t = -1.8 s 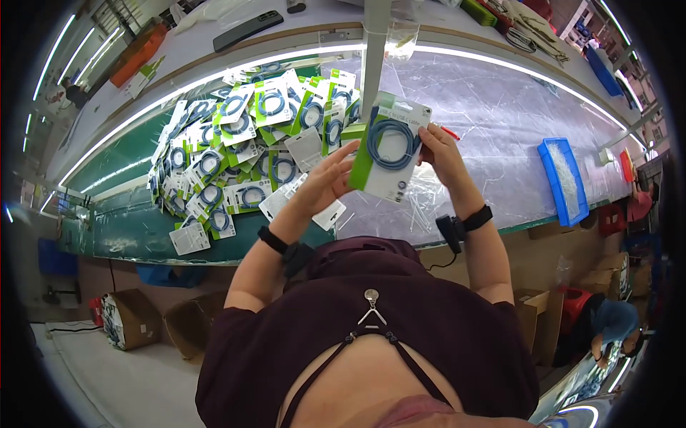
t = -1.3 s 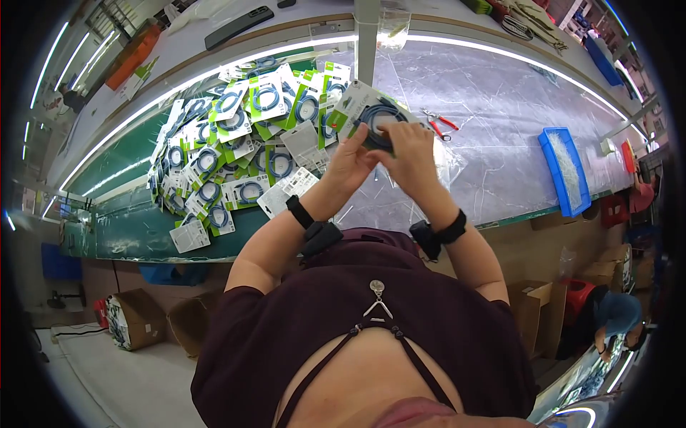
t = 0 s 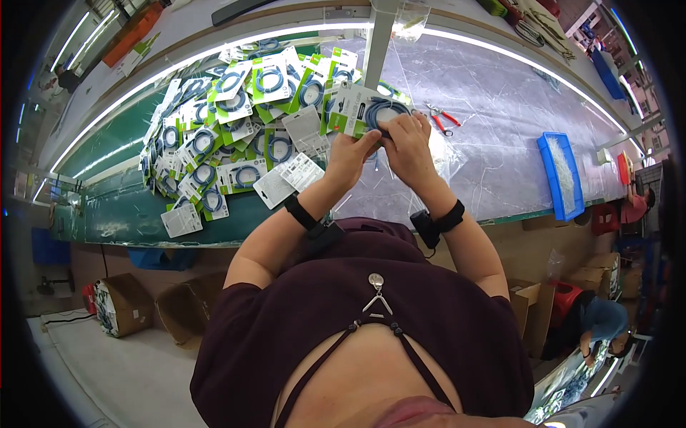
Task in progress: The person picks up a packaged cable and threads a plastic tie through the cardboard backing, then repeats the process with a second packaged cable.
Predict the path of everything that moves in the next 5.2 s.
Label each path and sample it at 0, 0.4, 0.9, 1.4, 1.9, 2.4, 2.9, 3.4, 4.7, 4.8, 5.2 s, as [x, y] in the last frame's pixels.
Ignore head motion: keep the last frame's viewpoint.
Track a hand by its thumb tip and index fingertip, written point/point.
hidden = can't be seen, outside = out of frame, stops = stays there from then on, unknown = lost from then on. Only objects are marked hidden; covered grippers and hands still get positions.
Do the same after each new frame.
blue cable on green and white card: [371, 114] [366, 120] [372, 122] [368, 144] [384, 142] [377, 100] [349, 82] [344, 80] [393, 91] [392, 91] [387, 87]
thin white plastic tie: hidden hidden hidden hidden [407, 194] [408, 135] [380, 119] [372, 117] [385, 133] [388, 132] [392, 125]
left hand: [369, 128]/[372, 121] [363, 124]/[366, 122] [361, 125]/[360, 118] [347, 146]/[349, 141] [360, 147]/[365, 144] [363, 113]/[382, 111] [353, 110]/[366, 94] [347, 109]/[359, 91] [364, 103]/[379, 98] [364, 101]/[377, 96] [365, 101]/[371, 91]
right hand: [383, 138]/[382, 125] [384, 142]/[385, 131] [404, 128]/[408, 115] [423, 206]/[425, 206] [410, 194]/[413, 192] [421, 144]/[425, 136] [403, 132]/[405, 123] [394, 130]/[395, 120] [410, 121]/[412, 112] [410, 121]/[414, 112] [405, 136]/[406, 125]

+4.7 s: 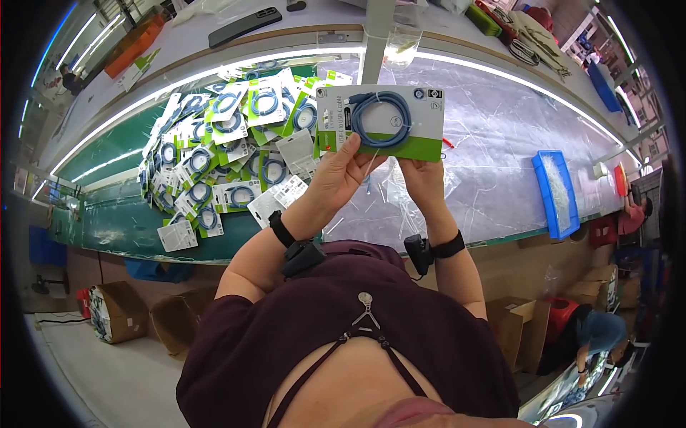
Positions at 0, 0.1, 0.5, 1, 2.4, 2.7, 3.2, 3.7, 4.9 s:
blue cable on green and white card: [379, 122] [378, 122] [373, 118] [376, 124] [391, 182] [390, 179] [377, 128] [366, 101] [370, 118]
thin white plastic tie: [372, 164] [374, 162] [376, 158] hidden hidden hidden hidden [388, 122] hidden
left hand: [351, 135]/[366, 129] [350, 133]/[364, 127] [350, 133]/[357, 122] [350, 141]/[352, 123] [361, 178]/[377, 171] [358, 177]/[374, 167] [354, 159]/[355, 135] [345, 129]/[348, 110] [357, 149]/[351, 127]
right hand: [397, 151]/[399, 142] [397, 152]/[401, 142] [389, 169]/[389, 159] [381, 166]/[377, 158] [381, 197]/[381, 178] [380, 214]/[377, 205] [389, 185]/[390, 182] [396, 140]/[394, 132] [385, 143]/[384, 134]

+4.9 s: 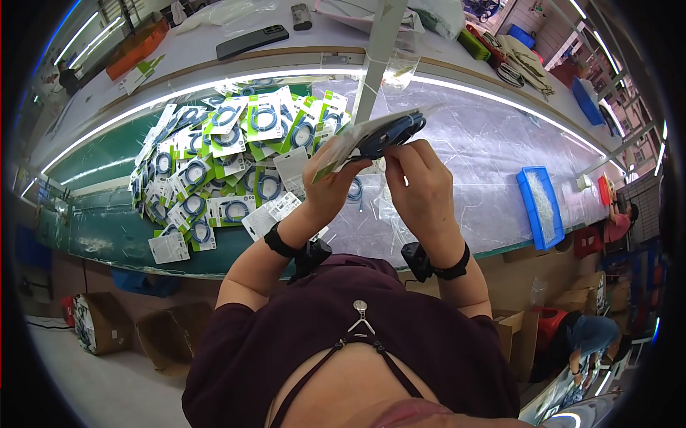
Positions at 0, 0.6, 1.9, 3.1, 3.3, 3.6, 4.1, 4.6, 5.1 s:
blue cable on green and white card: [377, 137] [392, 175] [362, 133] [376, 154] [379, 157] [366, 160] [366, 157] [363, 166] [367, 175]
thin white plastic tie: hidden hidden [364, 164] [378, 177] hidden hidden hidden hidden hidden
left hand: [364, 165]/[360, 144] [372, 187]/[378, 167] [333, 156]/[344, 140] [362, 173]/[364, 160] [381, 184]/[379, 168] [375, 182]/[366, 164] [364, 174]/[364, 165] [363, 182]/[364, 173] [360, 192]/[365, 185]
right hand: [392, 159]/[393, 151] [392, 172]/[402, 158] [405, 164]/[415, 145] [414, 161]/[435, 141] [400, 159]/[430, 138] [391, 163]/[425, 136] [390, 163]/[423, 139] [407, 162]/[403, 150] [365, 193]/[365, 171]

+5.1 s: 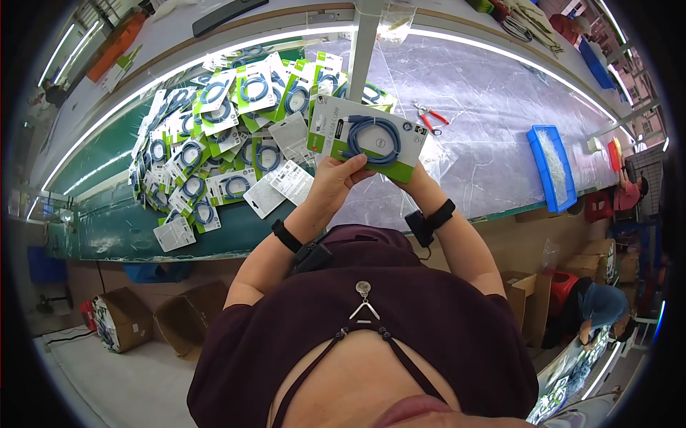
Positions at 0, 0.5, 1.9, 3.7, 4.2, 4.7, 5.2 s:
blue cable on green and white card: [367, 137] [350, 124] [354, 122] [384, 115] [381, 116] [384, 114] [375, 110]
left hand: [360, 155]/[366, 148] [349, 143]/[350, 133] [369, 145]/[365, 129] [365, 131]/[381, 132] [361, 130]/[378, 132] [369, 130]/[388, 128] [375, 132]/[378, 120]
right hand: [367, 156]/[365, 132] [400, 127]/[402, 109] [436, 138]/[437, 130] [411, 151]/[413, 146] unknown

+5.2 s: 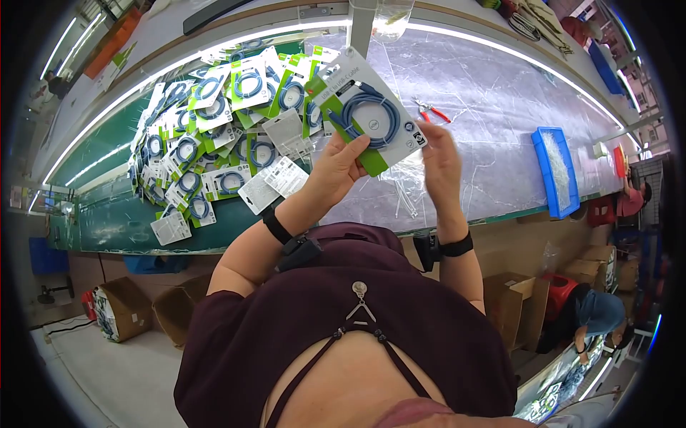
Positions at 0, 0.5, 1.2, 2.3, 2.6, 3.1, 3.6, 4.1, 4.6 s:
blue cable on green and white card: [364, 111] [357, 107] [388, 184] [397, 197] [399, 198] [402, 207] [403, 221] [393, 229] [389, 243]
thin white plastic tie: hidden hidden [338, 155] [339, 167] [341, 170] [352, 186] hidden hidden hidden
left hand: [363, 136]/[368, 122] [363, 140]/[359, 122] [367, 170]/[365, 149] [367, 171]/[380, 149] [370, 173]/[382, 152] [374, 182]/[385, 166] [379, 196]/[393, 186] [375, 197]/[393, 193] [372, 199]/[376, 199]
right hand: [414, 145]/[424, 124] [394, 148]/[409, 112] [383, 169]/[390, 154] [404, 146]/[387, 135] [409, 136]/[390, 128] [417, 124]/[399, 124] [425, 119]/[409, 122] [420, 124]/[406, 130] [406, 133]/[393, 138]

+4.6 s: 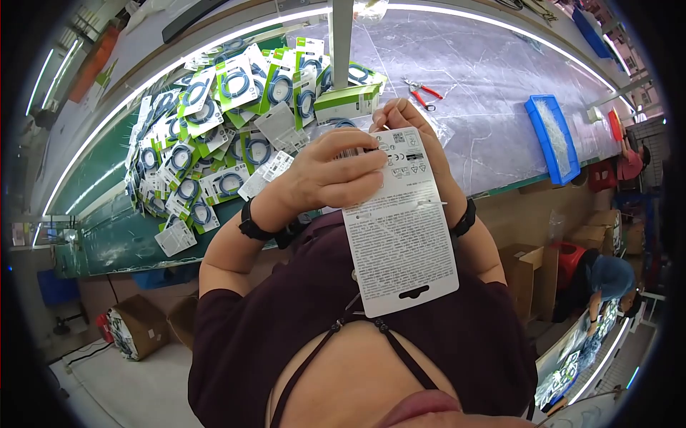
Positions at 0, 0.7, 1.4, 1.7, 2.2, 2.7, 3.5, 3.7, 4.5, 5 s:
blue cable on green and white card: [397, 221] [346, 67] [352, 76] [355, 73] [359, 74] [364, 77] [365, 79] [382, 89] [405, 168] [404, 168]
thin white plastic tie: hidden [384, 124] [365, 116] [367, 111] [362, 112] [357, 111] [359, 114] [365, 134] [378, 190] [374, 190]
left hand: [374, 179]/[379, 177] [362, 106]/[351, 89] [358, 113]/[347, 93] [355, 110]/[345, 94] [355, 110]/[344, 96] [352, 111]/[339, 102] [355, 115]/[343, 102] [359, 121]/[349, 107] [353, 149]/[341, 140] [353, 149]/[345, 140]
right hand: [400, 109]/[388, 115] [405, 118]/[410, 99] [377, 114]/[382, 106] [381, 122]/[382, 117] [377, 119]/[377, 114] [371, 118]/[371, 113] [371, 121]/[370, 116] [370, 121]/[370, 110] [462, 174]/[449, 139] [443, 170]/[437, 134]

